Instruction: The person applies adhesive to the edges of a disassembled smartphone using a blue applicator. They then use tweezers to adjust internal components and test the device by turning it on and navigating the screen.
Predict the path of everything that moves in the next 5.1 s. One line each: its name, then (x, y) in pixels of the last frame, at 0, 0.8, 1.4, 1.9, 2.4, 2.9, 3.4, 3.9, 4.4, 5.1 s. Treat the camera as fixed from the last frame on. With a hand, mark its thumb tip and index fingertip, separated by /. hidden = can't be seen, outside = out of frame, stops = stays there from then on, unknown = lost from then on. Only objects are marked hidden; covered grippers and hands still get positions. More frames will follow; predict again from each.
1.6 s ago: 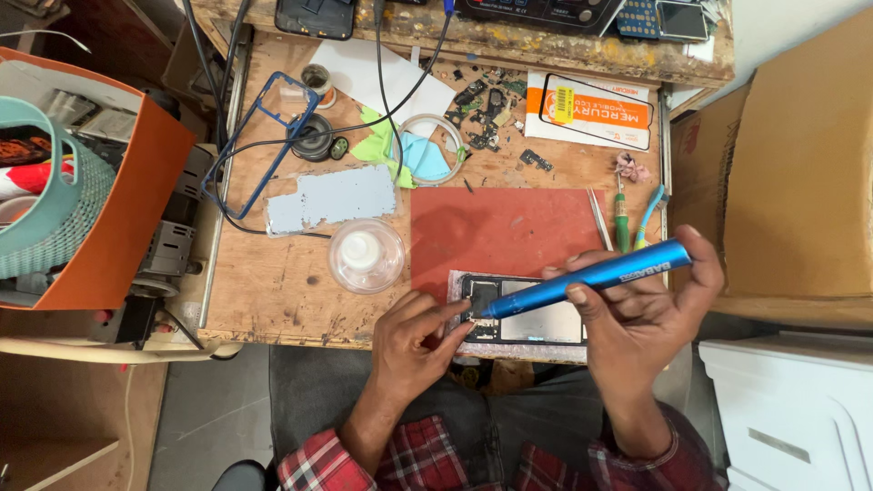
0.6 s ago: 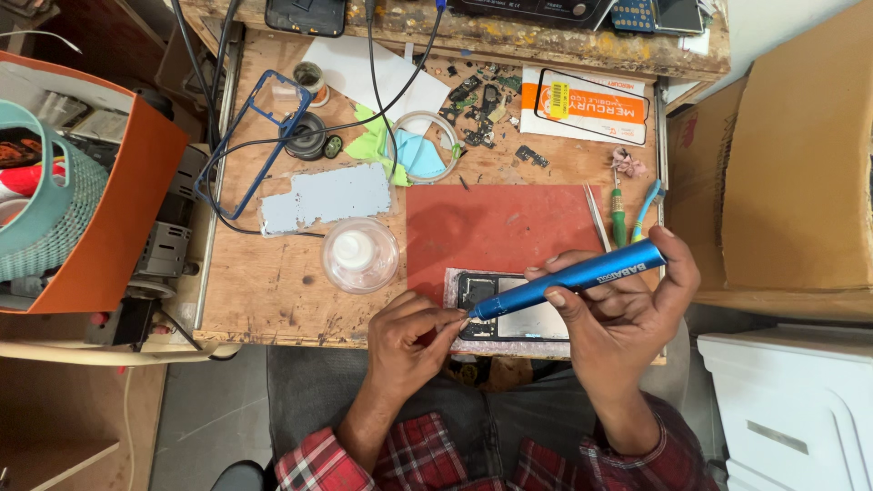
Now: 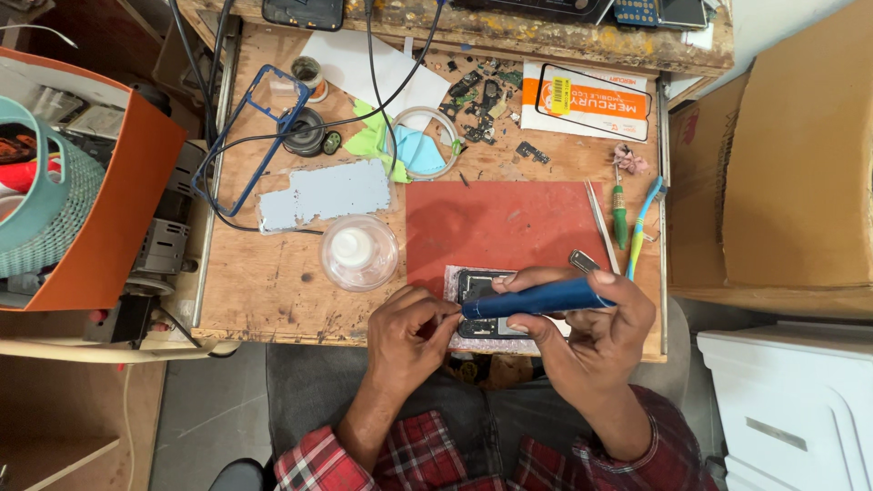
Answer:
blue electric screwdriver: (539, 299) (573, 274) (553, 257) (520, 278) (506, 280) (703, 216) (626, 213) (636, 253) (671, 267) (541, 313)
left hand: (461, 314)/(453, 309) (483, 344)/(456, 276) (478, 350)/(455, 269) (476, 349)/(457, 269) (477, 345)/(457, 268) (475, 351)/(463, 284) (461, 321)/(456, 294) (494, 292)/(489, 280) (487, 296)/(489, 284) (488, 309)/(492, 301)
right hand: (519, 319)/(591, 272) (544, 287)/(636, 246) (531, 272)/(604, 221) (495, 289)/(549, 247) (480, 294)/(522, 257) (685, 228)/(818, 206) (611, 213)/(711, 187) (633, 245)/(758, 211) (661, 269)/(802, 226) (506, 313)/(507, 302)

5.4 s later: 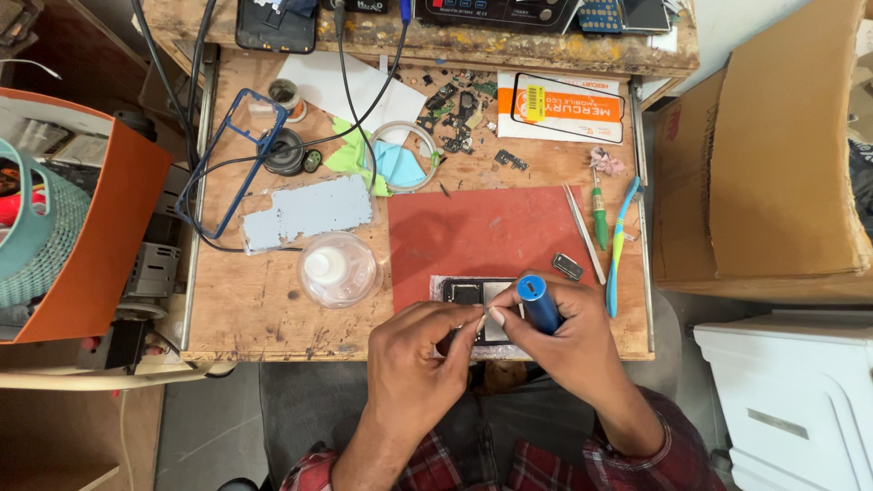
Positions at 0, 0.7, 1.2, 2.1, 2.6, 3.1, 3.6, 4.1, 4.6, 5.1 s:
blue electric screwdriver: (537, 303) (543, 341) (563, 353) (567, 366) (555, 368) (521, 361) (514, 362) (526, 375) (521, 377) (525, 371)
left hand: (475, 322)/(476, 309) (495, 325)/(495, 332) (493, 330)/(494, 329) (505, 340)/(497, 335) (509, 343)/(500, 339) (498, 343)/(489, 339) (479, 334)/(485, 333) (482, 342)/(484, 342) (486, 336)/(487, 339) (493, 341)/(493, 344)
right hand: (500, 315)/(498, 311) (531, 343)/(517, 319) (514, 336)/(515, 318) (521, 332)/(524, 321) (520, 351)/(529, 329) (506, 363)/(520, 336) (499, 366)/(510, 330) (509, 359)/(512, 339) (515, 358)/(516, 341) (516, 352)/(520, 336)

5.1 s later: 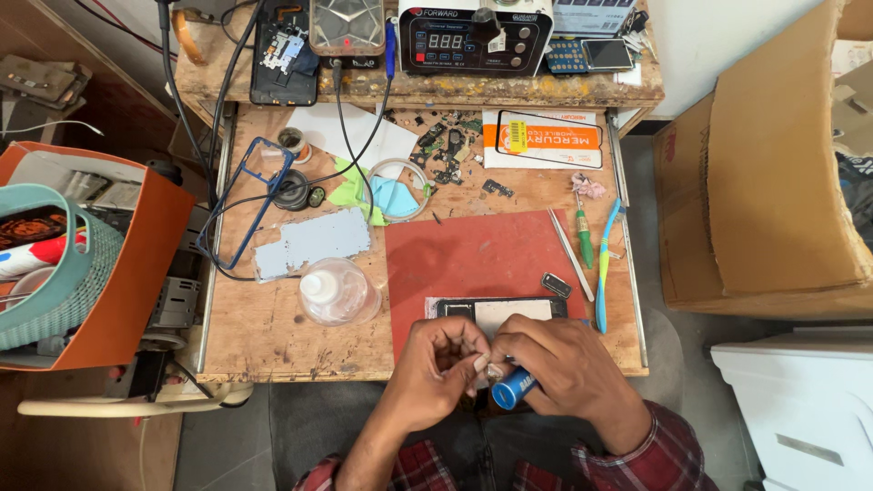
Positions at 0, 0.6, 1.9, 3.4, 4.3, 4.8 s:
blue electric screwdriver: (514, 389) (528, 386) (569, 333) (583, 308) (576, 316) (570, 343)
left hand: (485, 361)/(484, 364) (486, 373)/(482, 368) (486, 311)/(485, 306) (498, 335)/(495, 328) (505, 318)/(504, 315) (504, 317)/(513, 323)
right hand: (507, 371)/(507, 354) (506, 373)/(506, 361) (522, 336)/(528, 323) (527, 317)/(532, 280) (535, 312)/(530, 292) (540, 317)/(526, 295)

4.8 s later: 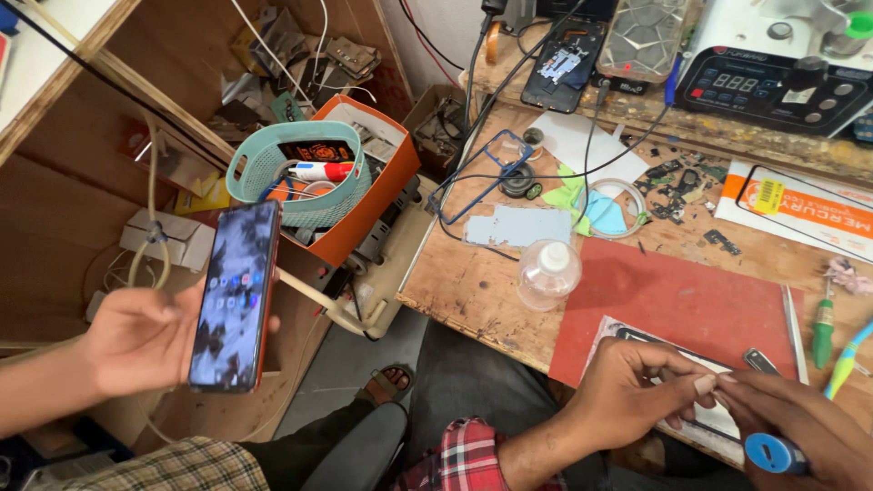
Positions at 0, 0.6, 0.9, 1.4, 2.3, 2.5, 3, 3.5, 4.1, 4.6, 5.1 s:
blue electric screwdriver: (775, 456) (822, 454) (806, 445) (810, 459) (777, 438) (782, 439) (780, 435) (768, 435) (760, 427) (764, 435) (762, 439)
smartphone with lit screen: (235, 296) (235, 296) (235, 296) (292, 291) (453, 298) (456, 301) (464, 289) stops
left hand: (703, 383)/(708, 396) (232, 271)/(301, 227) (187, 247)/(210, 198) (336, 271)/(241, 227) (480, 276)/(421, 260) (482, 278)/(425, 263) (471, 275)/(425, 254) (439, 308)/(429, 268) (437, 289)/(436, 280) (420, 355)/(432, 324) (427, 358)/(437, 329)
right hand: (738, 409)/(732, 377) (760, 403)/(774, 401) (748, 396)/(760, 394) (753, 408)/(763, 402) (730, 401)/(740, 390) (736, 403)/(742, 388) (734, 403)/(743, 388) (717, 401)/(729, 389) (712, 393)/(722, 386) (717, 401)/(723, 388) (714, 406)/(720, 393)

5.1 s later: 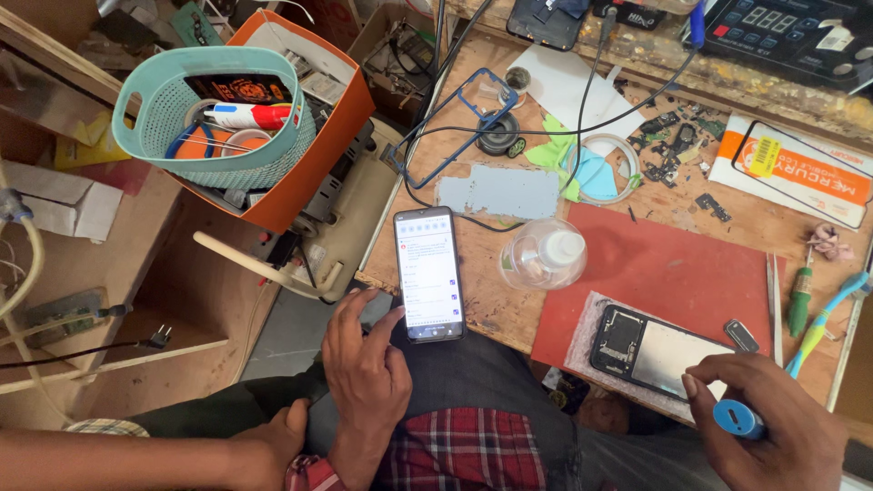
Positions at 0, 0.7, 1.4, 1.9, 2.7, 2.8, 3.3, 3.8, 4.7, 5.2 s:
blue electric screwdriver: (738, 419) (737, 421) (732, 420) (731, 418) (737, 428) (736, 425) (726, 430) (739, 426) (754, 448) (765, 456)
left hand: (386, 347)/(396, 313) (426, 285)/(389, 240) (427, 297)/(404, 251) (464, 274)/(439, 228) (417, 278)/(402, 226) (416, 297)/(397, 242) (393, 314)/(406, 243) (407, 321)/(427, 288) (686, 418)/(706, 407) (676, 431)/(677, 420)
right hand: (691, 384)/(699, 371) (691, 385)/(699, 372) (687, 386)/(696, 372) (689, 388)/(698, 374) (691, 391)/(701, 378) (693, 390)/(702, 377) (681, 394)/(693, 380) (700, 392)/(713, 378) (690, 413)/(677, 412) (678, 425)/(671, 419)

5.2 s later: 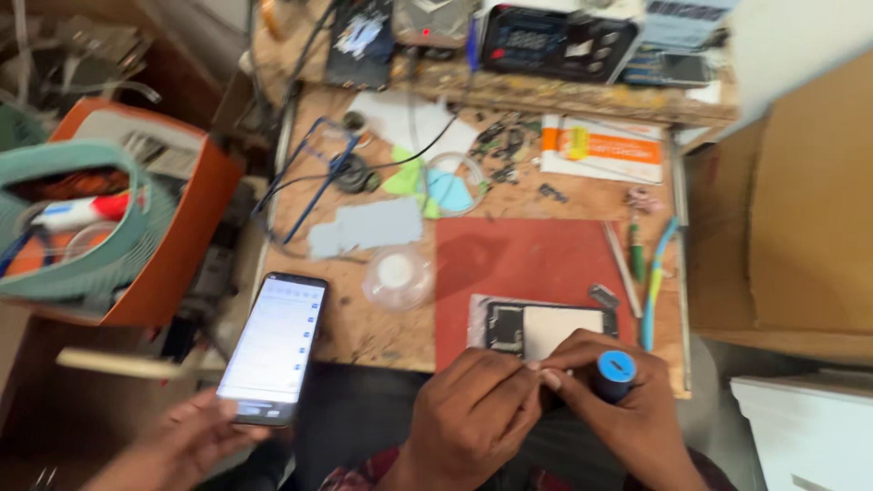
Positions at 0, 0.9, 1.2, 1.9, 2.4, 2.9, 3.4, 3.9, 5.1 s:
blue electric screwdriver: (612, 376) (596, 387) (603, 394) (593, 424) (615, 425) (611, 433) (615, 414) (609, 388) (606, 394)
left hand: (534, 382)/(529, 372) (527, 382)/(518, 372) (531, 385)/(528, 378) (537, 394)/(520, 394) (535, 399)/(527, 398) (529, 394)/(530, 381) (535, 395)/(507, 409) (547, 398)/(524, 426) (550, 421)/(528, 430)
right hand: (549, 376)/(543, 373) (539, 382)/(537, 369) (547, 382)/(546, 368) (545, 396)/(542, 380) (547, 397)/(551, 380) (549, 393)/(544, 375) (547, 405)/(541, 391) (544, 404)/(541, 401) (548, 418)/(542, 411)

